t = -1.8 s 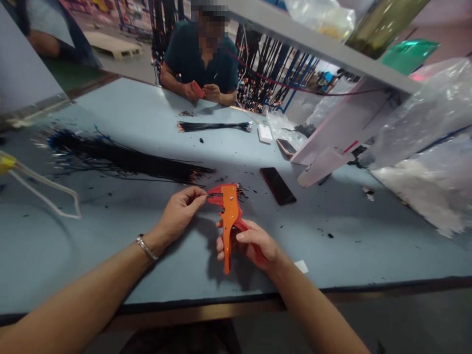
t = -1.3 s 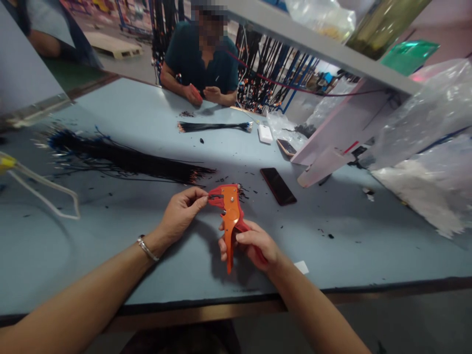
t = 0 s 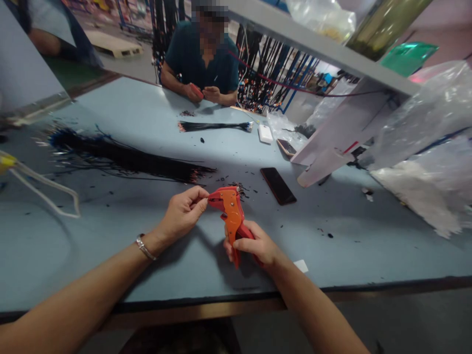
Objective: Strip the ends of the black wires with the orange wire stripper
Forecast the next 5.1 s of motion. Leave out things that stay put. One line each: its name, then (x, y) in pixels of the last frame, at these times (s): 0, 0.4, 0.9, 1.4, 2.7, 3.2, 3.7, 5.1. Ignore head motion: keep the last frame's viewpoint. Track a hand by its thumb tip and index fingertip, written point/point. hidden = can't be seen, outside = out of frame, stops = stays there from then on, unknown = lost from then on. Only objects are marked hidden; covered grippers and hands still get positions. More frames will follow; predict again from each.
orange and red wire stripper: (233, 216) (233, 216) (234, 217) (234, 210) (234, 209) (218, 218) (218, 217) (230, 207)
thin black wire: (209, 199) (209, 199) (209, 199) (211, 194) (215, 203) hidden hidden (221, 207)
left hand: (210, 200)/(209, 205) (209, 200)/(209, 205) (209, 200)/(209, 205) (212, 196)/(209, 201) (214, 204)/(209, 211) (221, 209)/(217, 209) (223, 216)/(221, 213) (218, 208)/(217, 215)
right hand: (232, 246)/(231, 239) (228, 243)/(229, 241) (227, 242)/(230, 246) (229, 233)/(228, 232) (231, 235)/(229, 222) (230, 228)/(231, 207) (232, 227)/(231, 207) (222, 224)/(223, 222)

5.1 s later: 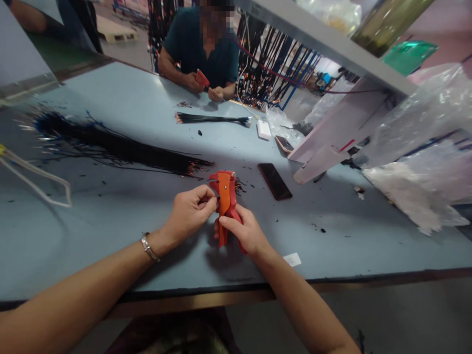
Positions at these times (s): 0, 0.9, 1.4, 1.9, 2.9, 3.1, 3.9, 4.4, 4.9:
orange and red wire stripper: (226, 200) (223, 199) (251, 190) (231, 201) (236, 198) (241, 200) (256, 190) (237, 199) (229, 205)
thin black wire: (218, 200) (214, 197) (201, 180) (195, 170) hidden hidden hidden hidden hidden
thin black wire: hidden hidden hidden hidden (188, 175) (192, 176) (199, 179) (201, 177) (206, 184)
left hand: (215, 201)/(214, 208) (214, 199)/(213, 205) (197, 184)/(200, 184) (194, 176)/(194, 167) (167, 162)/(187, 161) (171, 162)/(193, 162) (197, 183)/(197, 178) (202, 181)/(200, 177) (205, 185)/(200, 191)
right hand: (218, 217)/(219, 215) (215, 215)/(221, 219) (254, 198)/(243, 193) (237, 211)/(222, 210) (242, 217)/(226, 207) (251, 221)/(228, 210) (247, 211)/(252, 190) (233, 227)/(228, 209) (234, 232)/(218, 219)

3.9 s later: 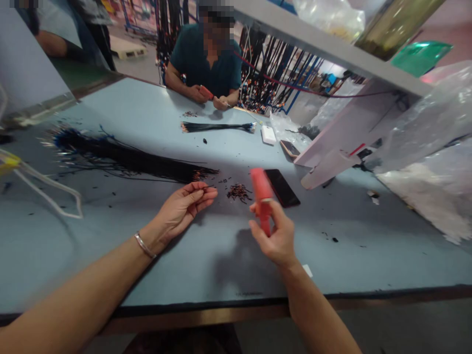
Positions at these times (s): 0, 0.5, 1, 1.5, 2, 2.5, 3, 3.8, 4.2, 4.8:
orange and red wire stripper: (263, 200) (244, 209) (236, 215) stops
thin black wire: (205, 188) (208, 187) (212, 194) (211, 196) stops
left hand: (204, 192)/(204, 188) (208, 190)/(206, 187) (212, 195)/(206, 201) (210, 198)/(203, 202) (213, 198)/(214, 199) (213, 199)/(211, 202) stops
right hand: (254, 221)/(259, 200) (240, 238)/(235, 219) (241, 244)/(225, 230) (244, 242)/(227, 227) (242, 245)/(226, 229) (241, 245)/(226, 229) (238, 246)/(231, 235) (239, 245)/(232, 236) (240, 246)/(230, 236) (236, 242)/(233, 235)

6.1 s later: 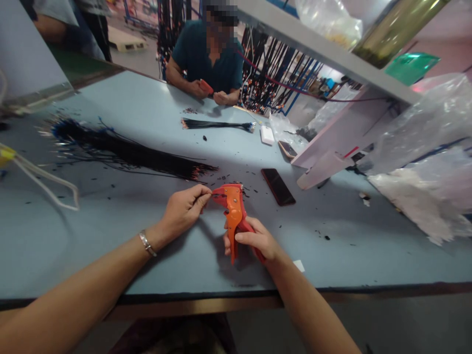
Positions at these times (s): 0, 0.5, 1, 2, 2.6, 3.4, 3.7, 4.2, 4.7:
orange and red wire stripper: (235, 211) (234, 212) (235, 212) (233, 215) (232, 215) (231, 211) (250, 202) (245, 205) (245, 202)
right hand: (235, 237)/(228, 229) (235, 237)/(228, 229) (236, 237)/(228, 230) (228, 242)/(230, 239) (224, 241)/(228, 240) (222, 236)/(229, 239) (244, 222)/(238, 216) (238, 229)/(232, 217) (237, 224)/(236, 209)

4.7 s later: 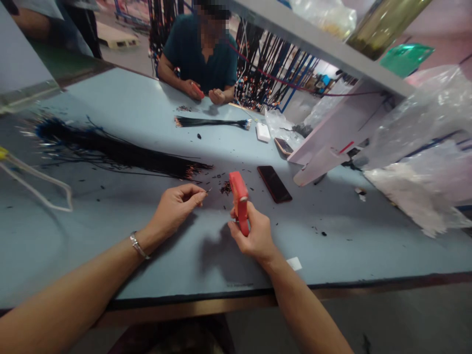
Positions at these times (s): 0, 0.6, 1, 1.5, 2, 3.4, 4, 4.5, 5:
orange and red wire stripper: (240, 201) (212, 215) (230, 206) (232, 203) (226, 208) (216, 212) (218, 208) (234, 198) (235, 209)
left hand: (209, 195)/(205, 201) (210, 194)/(207, 197) (213, 200)/(212, 204) (210, 202)/(206, 208) (212, 202)/(208, 207) (216, 212)/(209, 219) (218, 209)/(212, 218) (214, 198)/(208, 206) unknown
right hand: (232, 224)/(231, 208) (229, 225)/(226, 207) (224, 233)/(223, 214) (231, 226)/(220, 216) (228, 229)/(225, 210) (230, 225)/(228, 214) (229, 226)/(229, 220) (232, 219)/(231, 210) (242, 215)/(223, 221)

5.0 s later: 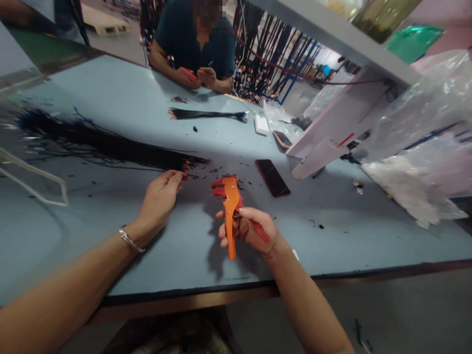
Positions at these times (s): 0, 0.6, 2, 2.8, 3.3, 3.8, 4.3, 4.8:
thin black wire: hidden (201, 179) (204, 187) (204, 189) (203, 189) (203, 190) (201, 192) (201, 193)
right hand: (238, 210)/(219, 216) (241, 211)/(223, 208) (233, 225)/(215, 219) (228, 233)/(216, 224) (228, 233)/(219, 226) (223, 235)/(221, 229) (223, 239)/(222, 232) (217, 239)/(219, 239)

